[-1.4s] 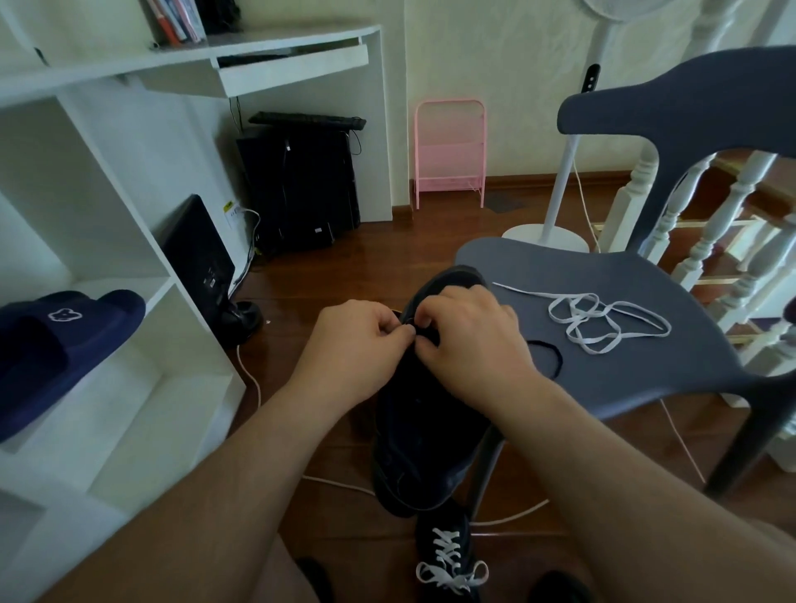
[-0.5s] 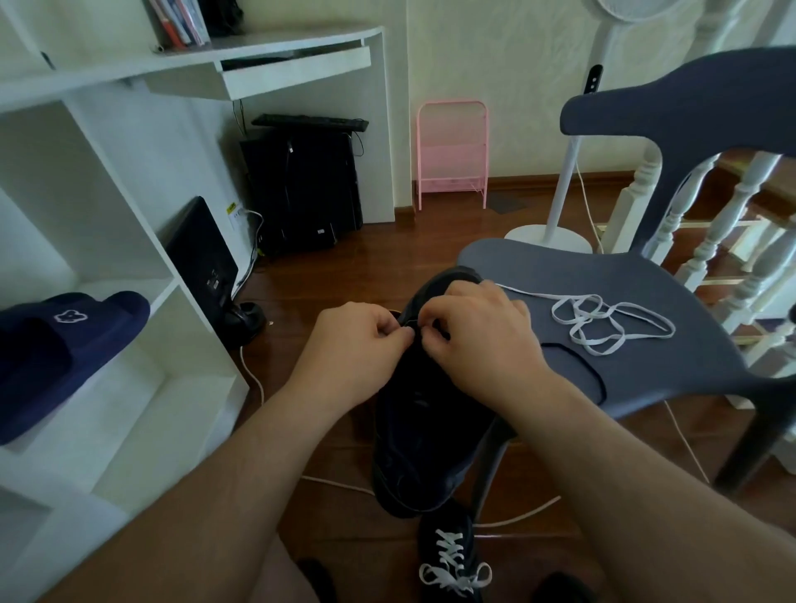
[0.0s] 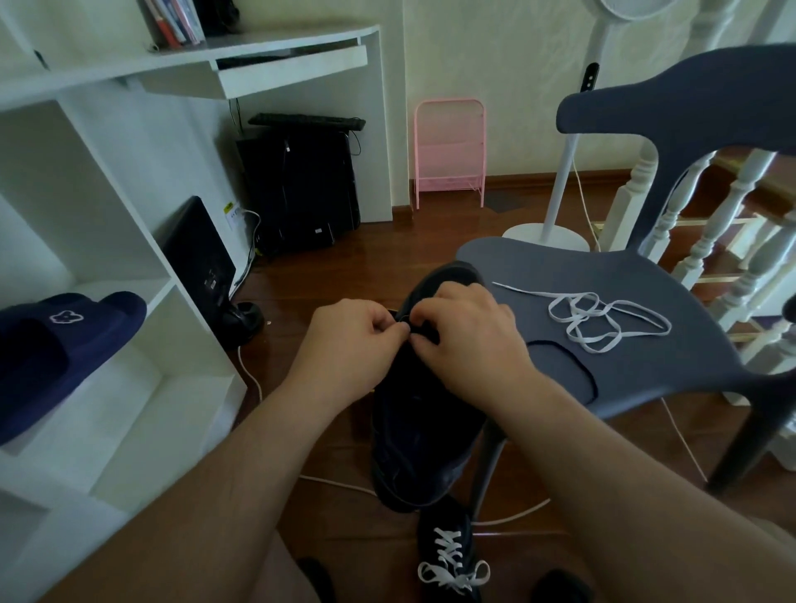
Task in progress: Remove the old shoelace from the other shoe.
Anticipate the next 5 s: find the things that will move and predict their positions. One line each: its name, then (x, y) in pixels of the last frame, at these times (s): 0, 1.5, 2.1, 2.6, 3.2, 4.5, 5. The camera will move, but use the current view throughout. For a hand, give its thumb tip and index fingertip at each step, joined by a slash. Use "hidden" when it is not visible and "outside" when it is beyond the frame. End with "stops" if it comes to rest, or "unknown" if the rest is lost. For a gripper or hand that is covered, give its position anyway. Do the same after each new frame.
black shoe: (427, 398) (427, 406) (432, 406) (413, 383) (426, 400) (416, 388) (419, 386)
black shoelace: (566, 352) (590, 362) (612, 369) (502, 353) (602, 381) (474, 418) (478, 407)
left hand: (404, 319)/(389, 353) (410, 326)/(395, 356) (415, 328)/(401, 357) (388, 314)/(374, 347) (411, 323)/(397, 352) (395, 320)/(381, 351) (399, 317)/(385, 348)
right hand: (407, 327)/(408, 320) (427, 321)/(435, 331) (424, 327)/(428, 313) (500, 297)/(483, 280) (424, 315)/(432, 321) (472, 306)/(475, 291) (458, 304)/(464, 312)

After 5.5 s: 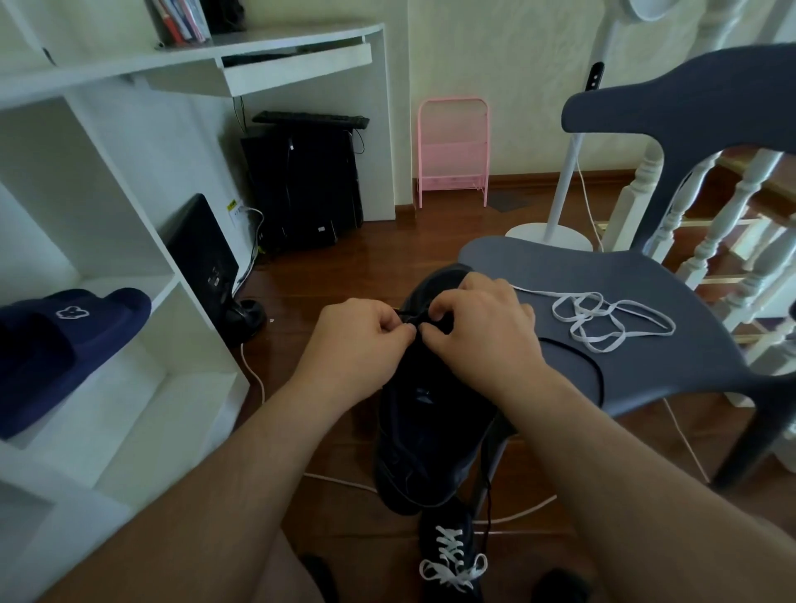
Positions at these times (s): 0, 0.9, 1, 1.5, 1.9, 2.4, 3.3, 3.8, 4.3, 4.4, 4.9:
black shoe: (429, 398) (416, 381) (413, 377) (418, 372) (411, 386) (436, 354) (432, 368) (447, 355) (415, 368) (419, 362) (422, 361)
black shoelace: (575, 352) (479, 398) (478, 417) (471, 492) (419, 319) (410, 305) (419, 312) (416, 387) (423, 306) stops
left hand: (411, 321)/(394, 353) (387, 315)/(374, 347) (384, 312)/(373, 342) (395, 326)/(395, 303) (414, 317)/(409, 309) (396, 310)/(401, 317) (411, 303)/(403, 343) (410, 349)/(411, 363) (423, 305)/(427, 320) (416, 310)/(423, 326) (422, 303)/(425, 320)
right hand: (421, 319)/(427, 317) (466, 298)/(467, 308) (435, 322)/(465, 334) (428, 319)/(450, 340) (425, 323)/(442, 347) (453, 301)/(459, 322) (444, 309)/(451, 327) (465, 299)/(477, 323) (431, 312)/(434, 330) (438, 308)/(443, 325) (441, 304)/(442, 319)

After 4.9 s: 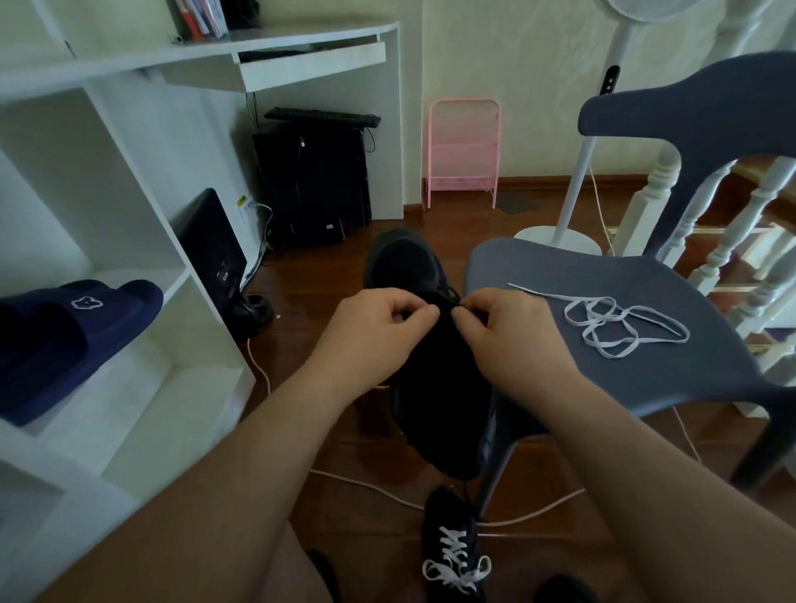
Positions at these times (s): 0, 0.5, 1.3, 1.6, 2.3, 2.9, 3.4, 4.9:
black shoe: (435, 361) (455, 347) (450, 347) (430, 369) (450, 380) (435, 367) (438, 370) (435, 358)
black shoelace: (443, 305) (414, 437) (406, 425) (379, 507) (398, 460) (380, 459) (403, 477) (397, 461)
left hand: (438, 303)/(440, 320) (435, 404)/(434, 410) (370, 316)/(347, 341) (435, 305)/(423, 302) (416, 342)/(414, 342) (430, 330)/(418, 349) (450, 304)/(446, 328) (443, 288)/(436, 308)
right hand: (457, 304)/(457, 320) (476, 297)/(481, 319) (480, 295)/(487, 319) (452, 308)/(452, 315) (461, 313)/(466, 328) (455, 313)/(468, 329) (452, 307)/(457, 322) (458, 300)/(456, 310)

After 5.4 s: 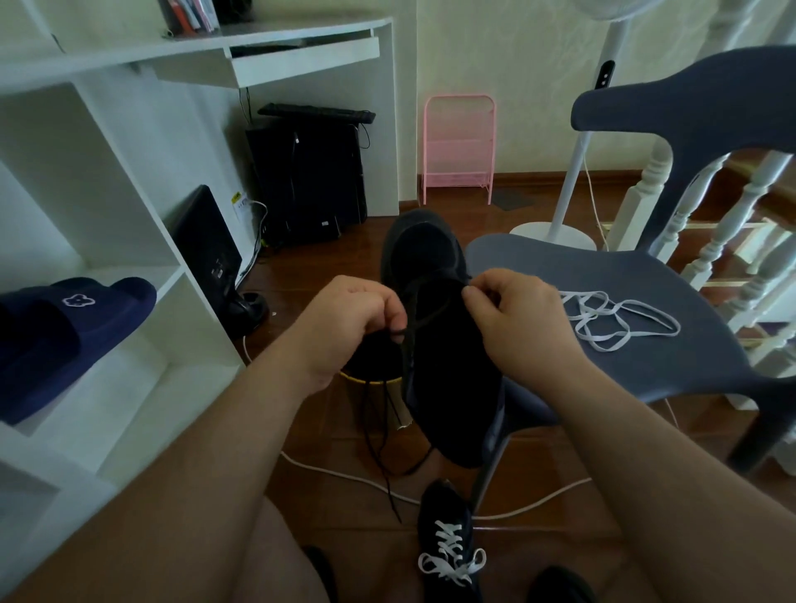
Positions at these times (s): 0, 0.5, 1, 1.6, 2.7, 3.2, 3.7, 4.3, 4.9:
black shoe: (442, 341) (432, 348) (428, 351) (428, 348) (442, 326) (460, 319) (455, 320) (442, 336) (440, 339)
black shoelace: (378, 429) (374, 454) (400, 454) (375, 457) (403, 475) (347, 454) (393, 434) (393, 451) (398, 472)
left hand: (379, 318)/(398, 337) (432, 295)/(432, 303) (433, 290)/(422, 301) (422, 297)/(416, 319) (410, 286)/(408, 293) (393, 292)/(387, 261) (351, 280)/(348, 292) (409, 295)/(404, 304) (408, 299)/(406, 298)
right hand: (468, 286)/(463, 301) (455, 290)/(456, 308) (447, 293)/(447, 307) (448, 293)/(448, 308) (476, 278)/(473, 292) (502, 270)/(496, 287) (497, 270)/(491, 287) (477, 284)/(472, 298) (474, 285)/(470, 303)

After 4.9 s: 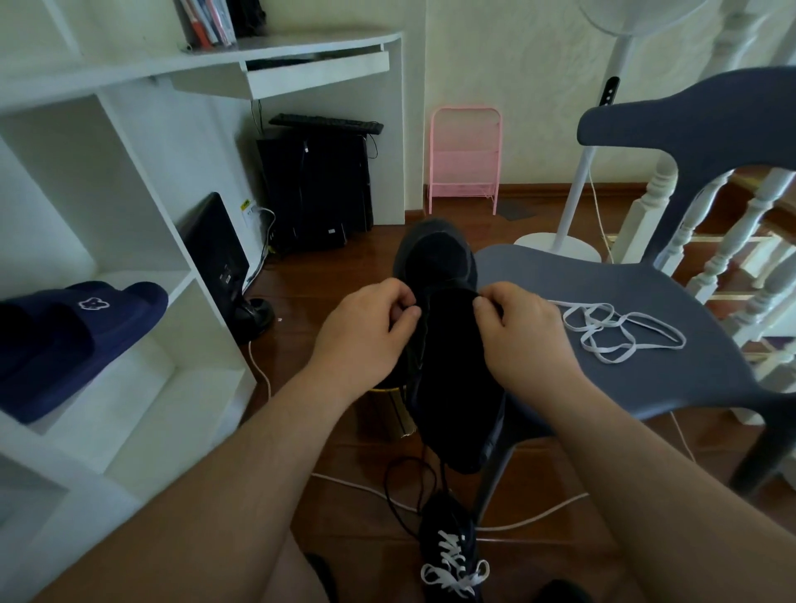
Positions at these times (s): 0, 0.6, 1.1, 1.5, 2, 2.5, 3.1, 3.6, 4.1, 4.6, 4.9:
black shoe: (448, 348) (450, 344) (456, 347) (448, 354) (446, 350) (438, 364) (431, 401) outside outside outside outside
black shoelace: (405, 479) (394, 483) (398, 479) (392, 479) (398, 477) (394, 481) (364, 475) (376, 448) (413, 412) (412, 398) (383, 384)
left hand: (417, 308)/(415, 307) (401, 307)/(398, 299) (361, 353)/(354, 359) (418, 312)/(415, 321) (401, 300)/(392, 294) (377, 310)/(373, 328) (391, 313)/(389, 335) (417, 319)/(419, 338) (426, 315)/(426, 328) (387, 290)/(380, 307) (392, 368)/(408, 331)
right hand: (482, 295)/(478, 313) (487, 291)/(483, 313) (491, 294)/(487, 314) (478, 299)/(476, 318) (480, 296)/(474, 314) (470, 311)/(471, 334) (457, 348)/(459, 366) (420, 571)/(416, 568) outside (393, 428)/(396, 430) (395, 334)/(395, 350)

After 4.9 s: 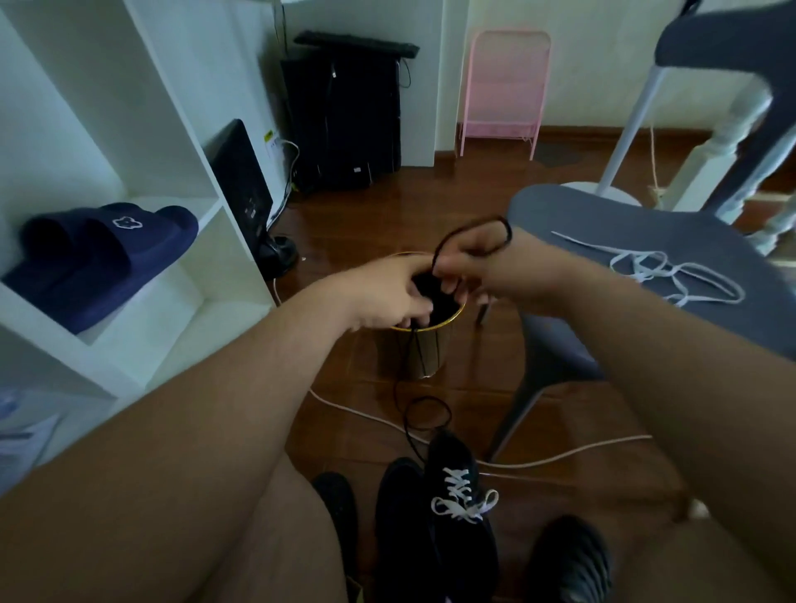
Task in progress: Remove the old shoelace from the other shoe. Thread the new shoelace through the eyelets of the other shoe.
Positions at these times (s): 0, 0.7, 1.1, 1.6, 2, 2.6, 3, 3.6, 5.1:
black shoe: (403, 535) (403, 535) (403, 535) (403, 535) (403, 535) (403, 535) (403, 535) (403, 535) (453, 223)
black shoelace: (420, 317) (468, 299) (437, 290) (455, 275) (419, 303) (435, 279) (403, 216) hidden hidden
left hand: (430, 302)/(447, 266) (466, 319)/(480, 319) (390, 212)/(409, 206) (457, 290)/(467, 292) (376, 219)/(379, 223) (452, 290)/(456, 291) (416, 230)/(417, 228) (393, 284)/(403, 266) (428, 238)/(422, 228)
right hand: (437, 265)/(437, 282) (480, 172)/(470, 170) (425, 285)/(420, 351) (450, 209)/(453, 209) (422, 287)/(428, 328) (426, 236)/(420, 250) (445, 278)/(438, 264) (431, 373)/(420, 370) (498, 240)/(492, 228)

